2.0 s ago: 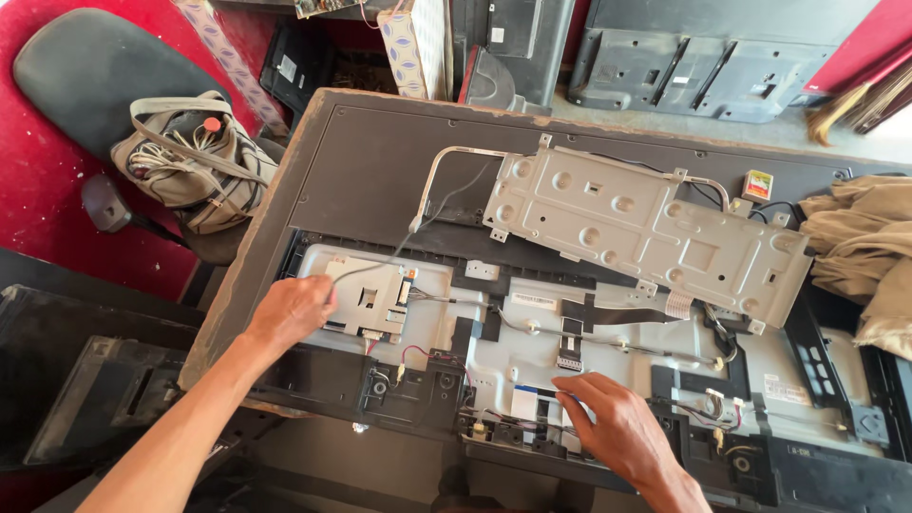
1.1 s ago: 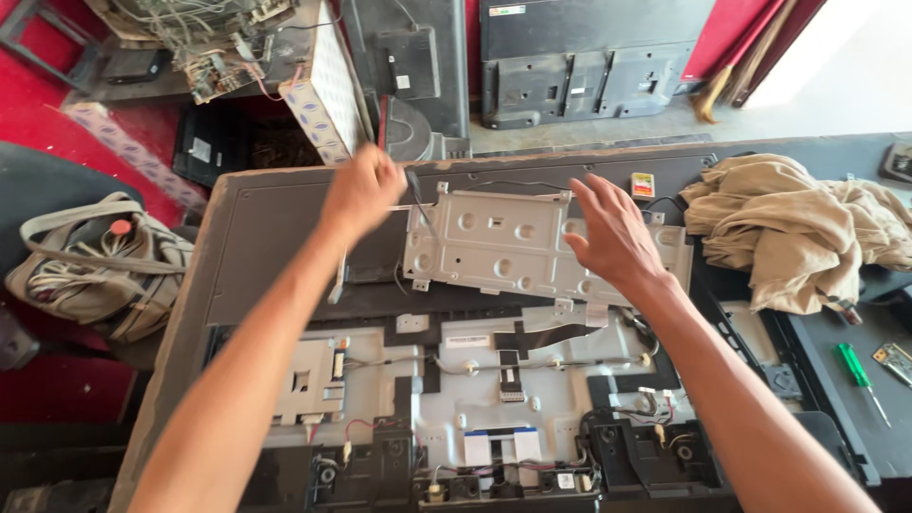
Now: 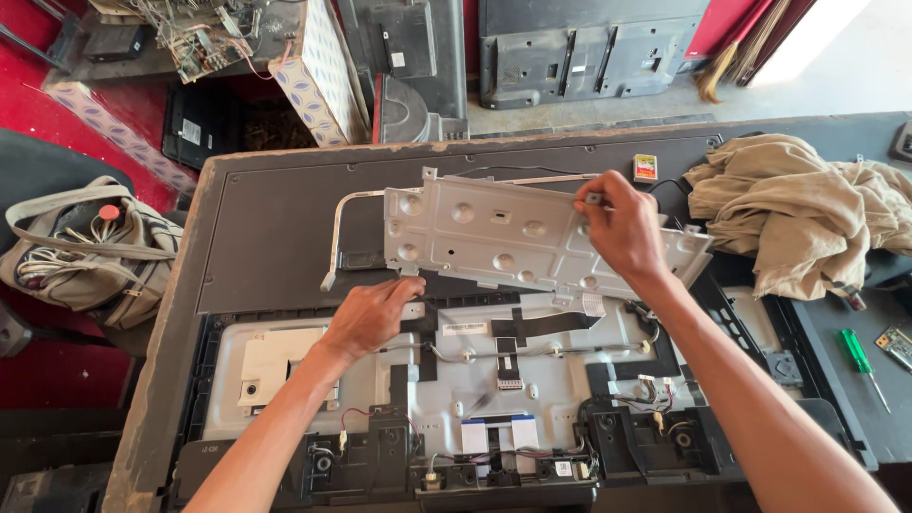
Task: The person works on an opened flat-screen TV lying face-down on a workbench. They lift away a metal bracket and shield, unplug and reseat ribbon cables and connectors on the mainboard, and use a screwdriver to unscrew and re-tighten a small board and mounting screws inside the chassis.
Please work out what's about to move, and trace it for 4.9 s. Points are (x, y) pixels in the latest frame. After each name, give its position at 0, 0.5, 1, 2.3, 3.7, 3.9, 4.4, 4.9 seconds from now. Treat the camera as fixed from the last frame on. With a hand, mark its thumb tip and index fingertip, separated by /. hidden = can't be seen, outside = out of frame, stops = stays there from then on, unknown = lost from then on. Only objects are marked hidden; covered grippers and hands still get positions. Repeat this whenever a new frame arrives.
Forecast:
green mainboard on metal plate: (542, 238) (532, 281) (534, 334) (538, 359) (532, 350) (527, 347) stops
black power cable with plug: (375, 240) (309, 206) (308, 256) (321, 252) stops
left hand: (401, 298)/(416, 286) (268, 180)/(265, 177) (314, 269)/(327, 275) (397, 376)/(395, 359) (389, 361)/(392, 360) (383, 360)/(387, 358) (381, 349)/(385, 348) (380, 346)/(385, 345)
right hand: (585, 199)/(583, 191) (579, 266)/(578, 262) (572, 357)/(566, 364) (669, 365)/(687, 332) (670, 335)/(673, 313) (705, 373)/(709, 378) (646, 434)/(649, 422) (620, 419)/(645, 383)

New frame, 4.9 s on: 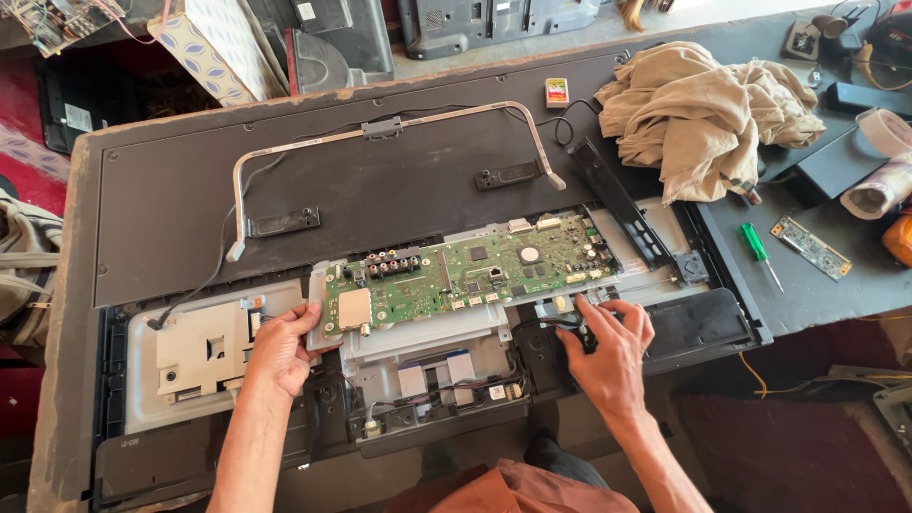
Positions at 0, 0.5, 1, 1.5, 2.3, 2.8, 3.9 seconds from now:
left hand: (314, 304)/(321, 302) (321, 312)/(323, 310) (334, 336)/(319, 306) (341, 338)/(313, 299) (340, 342)/(313, 306) (337, 343)/(317, 308) (327, 341)/(316, 312)
right hand: (559, 333)/(579, 294) (567, 331)/(586, 336) (575, 333)/(592, 337) (570, 341)/(571, 327) (584, 289)/(611, 258) (590, 276)/(612, 251) (604, 265)/(608, 256)

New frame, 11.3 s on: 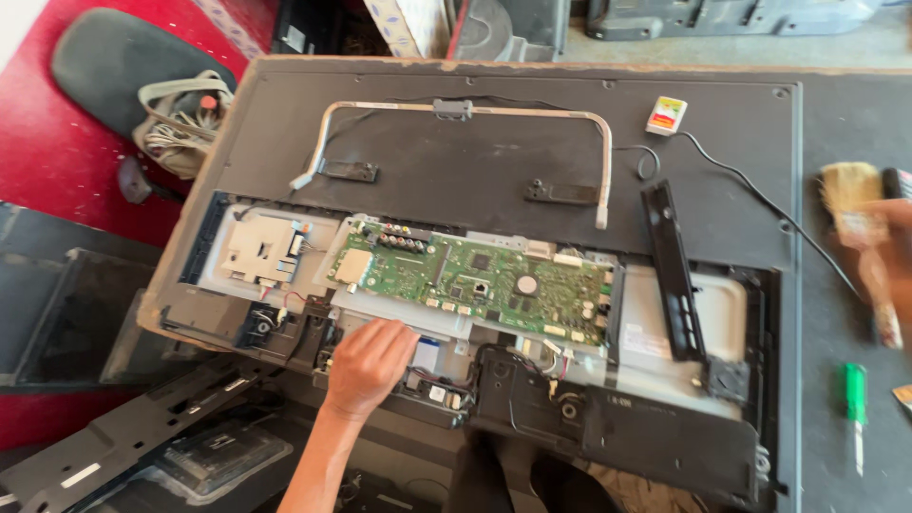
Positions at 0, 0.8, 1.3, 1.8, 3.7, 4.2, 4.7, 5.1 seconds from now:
green mainboard on metal plate: (477, 282) (434, 283) (431, 287) (436, 258) (461, 272) stops
left hand: (413, 337)/(406, 331) (355, 325)/(333, 318) (336, 322)/(326, 299) (327, 264)/(338, 255) unknown

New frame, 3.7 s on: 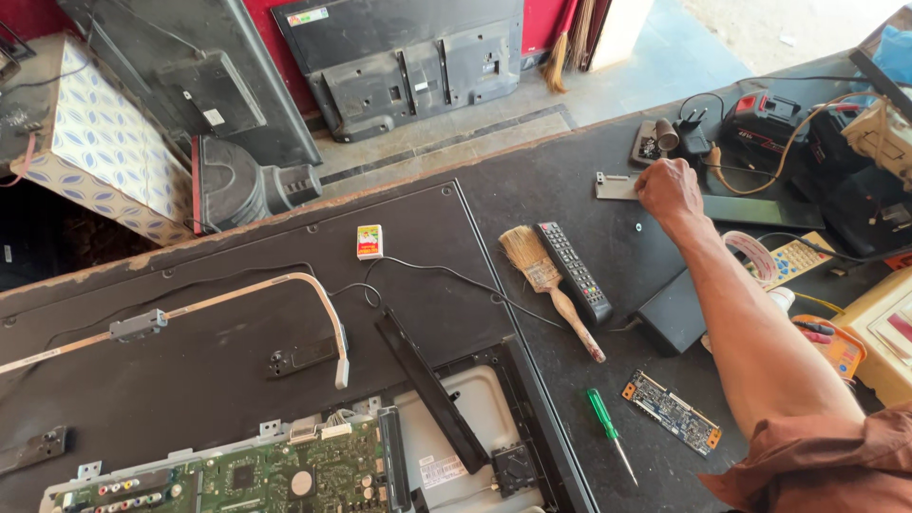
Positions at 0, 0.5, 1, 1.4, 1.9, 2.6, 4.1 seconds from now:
green-handled screwdriver: (610, 429) (610, 429) (610, 429) (610, 429) (612, 414) outside hidden
right hand: (632, 180)/(624, 176) (640, 184)/(632, 180) (600, 237)/(591, 227) outside (589, 442)/(599, 411) outside outside

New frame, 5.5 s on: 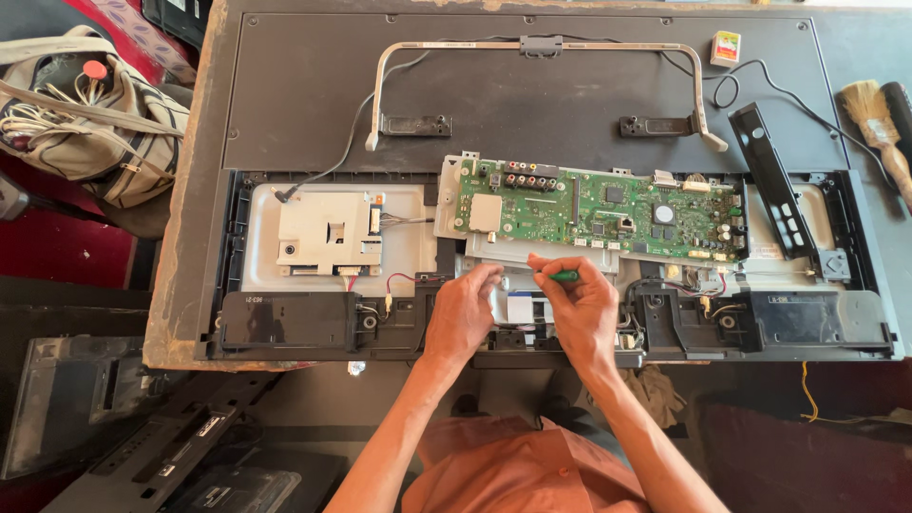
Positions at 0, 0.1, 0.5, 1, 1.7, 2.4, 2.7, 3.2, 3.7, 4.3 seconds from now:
green-handled screwdriver: (559, 276) (561, 277) (557, 279) (553, 279) (545, 278) stops
left hand: (487, 287)/(498, 266) (490, 283)/(498, 266) (500, 282)/(497, 264) (503, 281)/(498, 276) (505, 280)/(499, 267) (491, 279)/(496, 268) (495, 279)/(497, 270) stops

